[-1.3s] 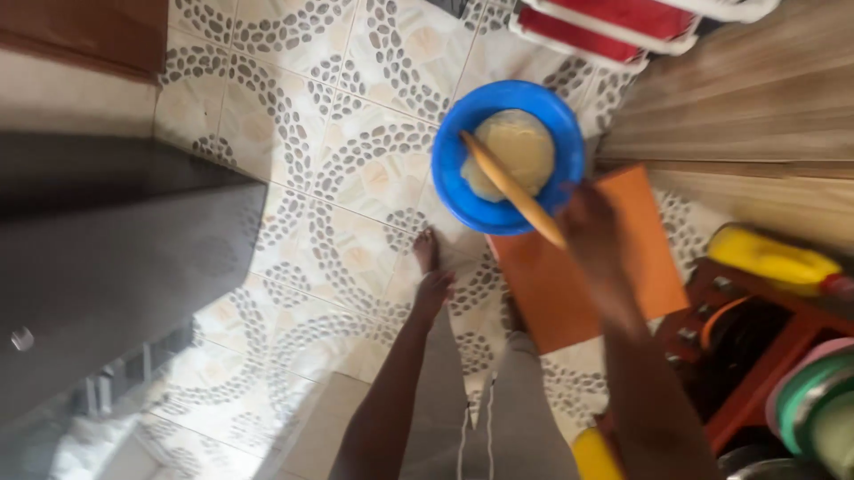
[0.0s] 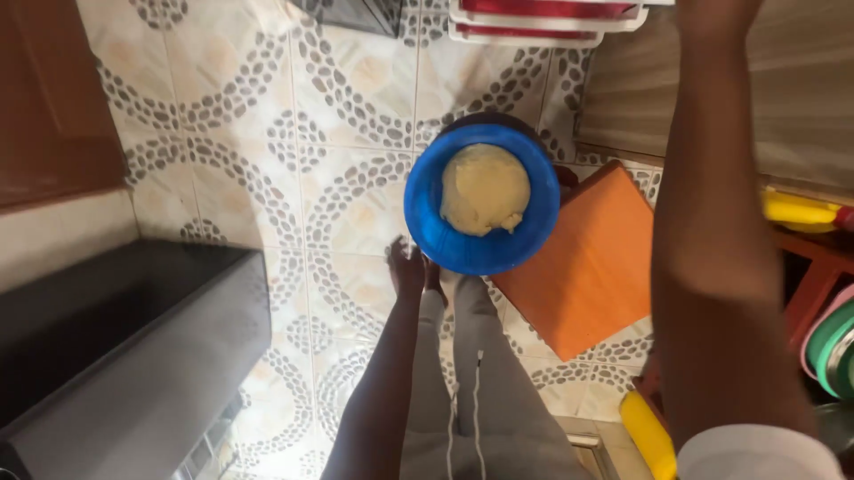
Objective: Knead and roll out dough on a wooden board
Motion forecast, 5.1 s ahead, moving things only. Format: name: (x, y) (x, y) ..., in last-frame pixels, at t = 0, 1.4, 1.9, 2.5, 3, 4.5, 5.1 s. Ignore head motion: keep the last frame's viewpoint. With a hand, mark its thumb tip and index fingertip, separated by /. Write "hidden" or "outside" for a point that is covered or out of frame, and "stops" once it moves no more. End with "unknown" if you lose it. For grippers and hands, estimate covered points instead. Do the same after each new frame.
blue plastic basin: (482, 199) (482, 221) (479, 222) (466, 223) (446, 230) stops
rough lump of dough: (484, 189) (472, 202) (471, 198) (460, 204) (465, 199) (461, 214) (461, 214)
round portion of dough: hidden hidden hidden hidden (470, 259) (447, 355) (478, 433)
left hand: (418, 250)/(401, 238) (418, 252)/(407, 232) (422, 254)/(413, 237) (412, 242)/(393, 226) (463, 218)/(475, 225) (453, 406)/(466, 367) (485, 473)/(503, 429)
right hand: (680, 27)/outside (446, 245)/(498, 229) (431, 216)/(489, 214) (449, 222)/(460, 228) (431, 263)/(452, 247) (461, 247)/(467, 247) (570, 434)/(508, 345)

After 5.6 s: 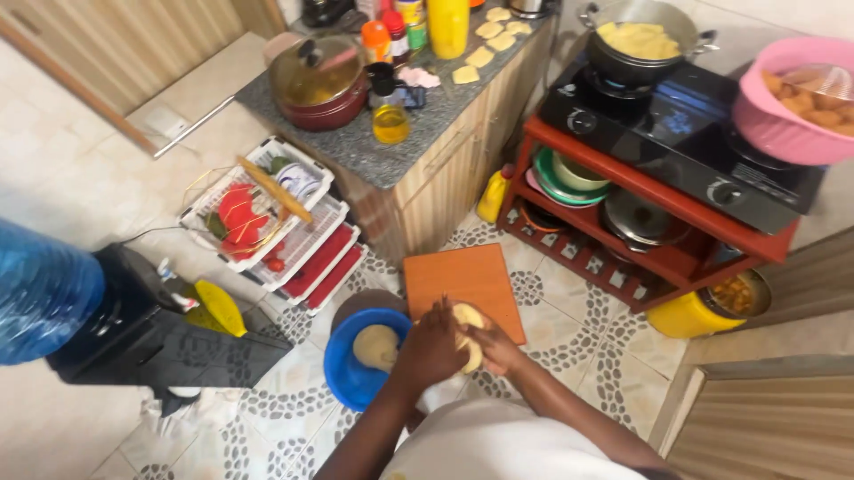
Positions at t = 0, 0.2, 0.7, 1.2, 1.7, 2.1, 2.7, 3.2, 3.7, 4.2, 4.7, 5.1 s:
round portion of dough: (466, 336) (533, 317) (561, 311) (555, 255) (565, 219) (592, 184) (579, 217) (571, 253) (603, 163) (547, 167) (556, 156) (535, 197)
left hand: (473, 357)/(446, 298) (509, 311)/(488, 262) (528, 285)/(560, 274) (536, 237)/(562, 226) (539, 218)/(543, 194) (591, 197)/(560, 176) (543, 228)/(527, 203) (516, 262)/(530, 253) (571, 162)/(534, 146) (524, 144)/(507, 150) (544, 140)/(498, 139) (510, 227)/(482, 216)
right hand: (457, 321)/(455, 295) (531, 303)/(530, 279) (594, 333)/(552, 287) (562, 278)/(549, 223) (582, 247)/(549, 196) (629, 133)/(576, 144) (601, 226)/(543, 196) (597, 261)/(587, 250) (591, 166)/(551, 150) (512, 138)/(505, 158) (550, 121)/(526, 136) (613, 198)/(568, 140)

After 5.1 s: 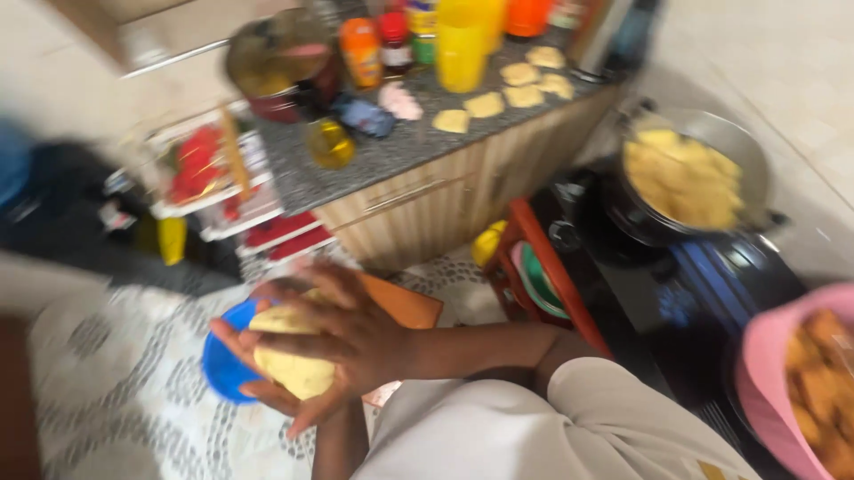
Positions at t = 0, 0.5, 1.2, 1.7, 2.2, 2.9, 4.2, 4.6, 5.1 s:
round portion of dough: (294, 351) (287, 373) (359, 311) (365, 304) (341, 331) (317, 334) (326, 333) (308, 340) (357, 300)
left hand: (297, 351)/(292, 316) (257, 370)/(257, 343) (331, 296)/(295, 278) (363, 291)/(350, 277) (285, 336)/(322, 296) (283, 349)/(295, 316) (265, 332)/(306, 288) (281, 332)/(284, 301) (365, 346)/(310, 266)
right hand: (298, 435)/(263, 341) (297, 313)/(242, 314) (364, 269)/(333, 289) (375, 268)/(352, 277) (358, 312)/(312, 306) (317, 407)/(284, 383) (347, 319)/(291, 300) (322, 359)/(287, 344) (367, 256)/(335, 274)

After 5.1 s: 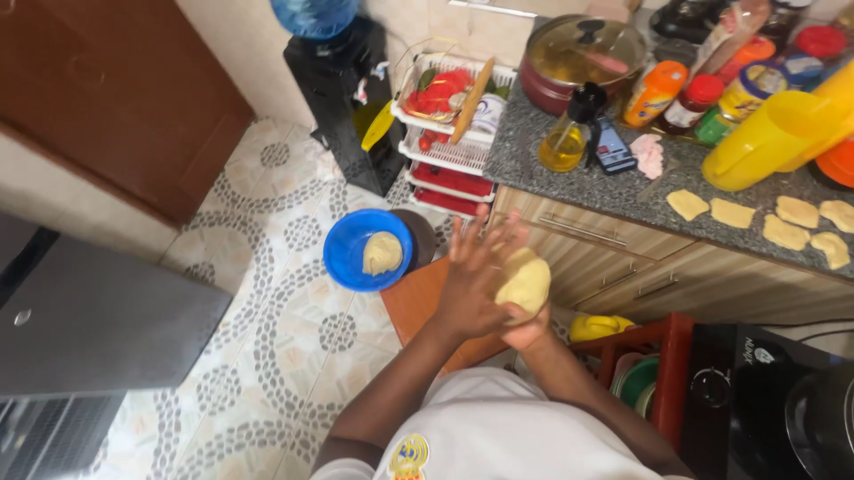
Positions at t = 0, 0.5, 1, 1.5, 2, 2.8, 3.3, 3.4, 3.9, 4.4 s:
round portion of dough: (522, 285) (506, 292) (415, 341) (351, 405) (340, 425) (348, 412) (352, 406) (351, 404) (354, 393) (356, 389)
glass oil dispenser with black top: (568, 133) (568, 133) (564, 138) (550, 201) (463, 328) (476, 325) (461, 324) (470, 330) (528, 198) (570, 148)
left hand: (525, 324)/(529, 233) (457, 236)/(469, 214) (389, 313)/(410, 299) (302, 391)/(329, 349) (316, 409)/(331, 376) (328, 401)/(336, 374) (327, 394)/(334, 358) (326, 388)/(332, 353) (323, 364)/(328, 339) (323, 376)/(344, 334)
right hand: (542, 258)/(506, 251) (540, 265)/(509, 245) (576, 151)/(603, 135) (562, 199)/(574, 207) (464, 316)/(476, 331) (472, 319)/(477, 327) (470, 329)/(474, 339) (482, 329)/(489, 338) (571, 204)/(572, 208) (596, 137)/(599, 149)

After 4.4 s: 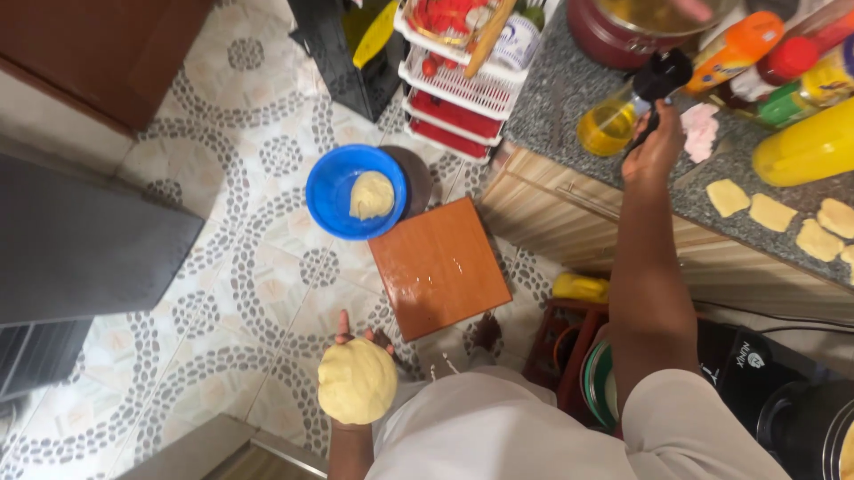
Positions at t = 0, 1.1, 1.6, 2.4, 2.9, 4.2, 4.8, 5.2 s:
round portion of dough: (356, 381) (347, 331) (381, 341) (414, 302) (438, 270) (430, 265) stops
left hand: (320, 368)/(342, 317) (335, 318)/(340, 307) (369, 328)/(373, 316) (395, 280)/(416, 283) (407, 263)/(419, 277) (391, 318)/(399, 319) (403, 319)/(403, 312) (401, 313)/(403, 322)
right hand: (661, 104)/(661, 120) (399, 273)/(421, 258) (404, 259)/(425, 239) (426, 288)/(420, 282) (446, 253)/(448, 259) (415, 275)/(426, 257) (411, 266)/(415, 248) (398, 292)/(409, 259)

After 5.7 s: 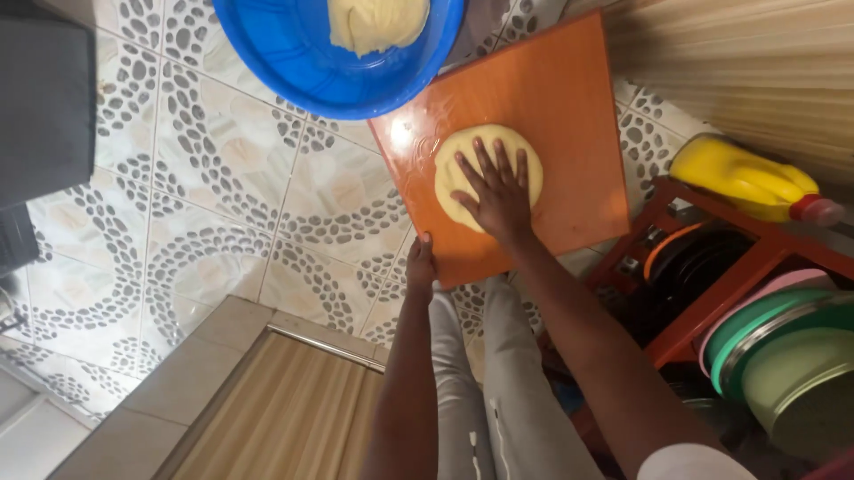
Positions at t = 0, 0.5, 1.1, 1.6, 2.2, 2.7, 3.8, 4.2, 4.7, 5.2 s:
round portion of dough: (488, 177) (470, 201) (468, 198) (470, 207) (494, 190) (488, 183) (489, 188) (485, 186) (478, 187) (478, 187)
orange wooden board: (506, 156) (489, 189) (492, 182) stops
left hand: (426, 233)/(432, 243) (397, 238)/(403, 247) (463, 180)/(451, 145) (452, 209)/(452, 174) (432, 243)/(433, 212) (478, 211)/(433, 188) (481, 179)/(479, 138) (431, 223)/(423, 190) (317, 336)/(305, 323) (360, 308)/(354, 291)
right hand: (448, 190)/(454, 152) (422, 219)/(426, 179) (481, 192)/(502, 166) (485, 216)/(488, 195) (515, 282)/(508, 257) (507, 162)/(509, 130) (471, 194)/(487, 164) (435, 219)/(445, 169) outside outside

